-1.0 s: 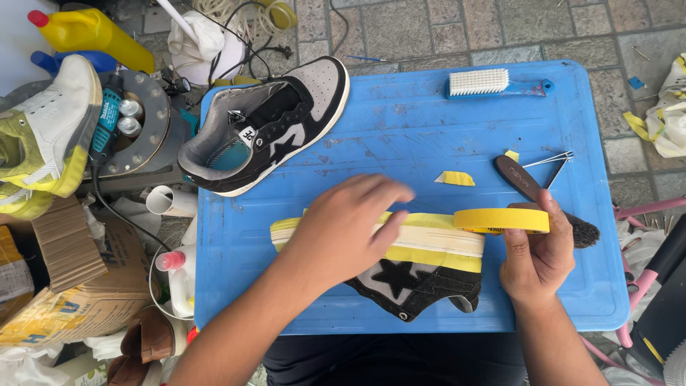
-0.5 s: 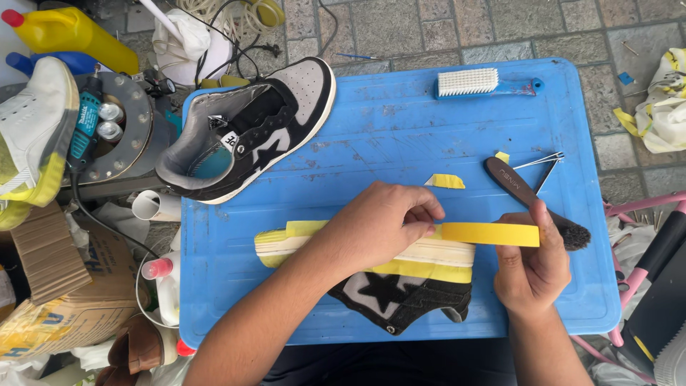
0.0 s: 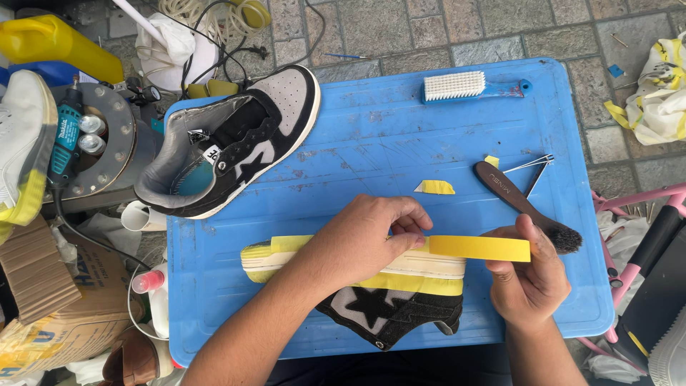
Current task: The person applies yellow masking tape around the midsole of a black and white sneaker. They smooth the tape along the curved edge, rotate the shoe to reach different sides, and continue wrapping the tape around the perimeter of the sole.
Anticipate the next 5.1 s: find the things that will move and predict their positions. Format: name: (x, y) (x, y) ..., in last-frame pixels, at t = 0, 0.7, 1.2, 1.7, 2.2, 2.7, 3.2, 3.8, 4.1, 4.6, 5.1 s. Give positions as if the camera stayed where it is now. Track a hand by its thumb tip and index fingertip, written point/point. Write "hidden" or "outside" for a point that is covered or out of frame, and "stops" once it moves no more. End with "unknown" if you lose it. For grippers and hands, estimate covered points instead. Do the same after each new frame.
yellow masking tape roll: (479, 248) (480, 248) (485, 254) (487, 255) (487, 258) (490, 258) (489, 259) (492, 260) (493, 259) (491, 256) (496, 262)
left hand: (421, 241)/(426, 230) (423, 242)/(426, 230) (423, 246)/(425, 230) (423, 248)/(428, 230) (425, 244)/(428, 232) (426, 249)/(433, 233) (432, 250)/(434, 235) (437, 252)/(435, 239) stops
right hand: (486, 257)/(523, 217) (488, 260)/(513, 226) (495, 258)/(517, 229) (498, 256)/(517, 227) (501, 260)/(521, 234) (504, 262)/(524, 236) (505, 261)/(524, 235) (509, 261)/(527, 235) (510, 261)/(528, 234) (507, 265)/(522, 240) (516, 274)/(527, 244)

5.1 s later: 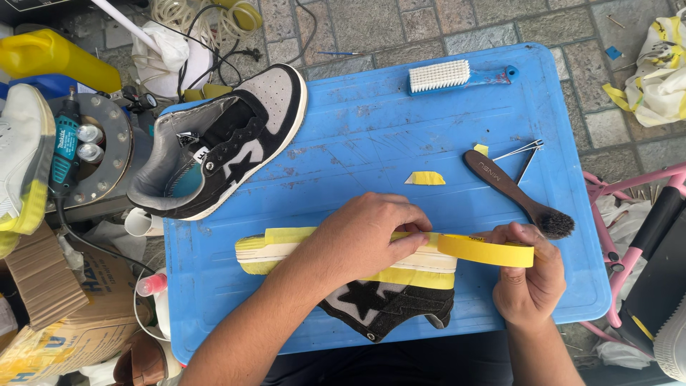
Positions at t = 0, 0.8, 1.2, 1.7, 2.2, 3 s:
yellow masking tape roll: (486, 250) (487, 252) (494, 253) (501, 256) (504, 256) (508, 256)
right hand: (506, 261)/(516, 230) (509, 261)/(519, 233) (518, 261)/(527, 235) (540, 279)/(532, 244) (535, 279)/(536, 248) (535, 269)/(530, 253)

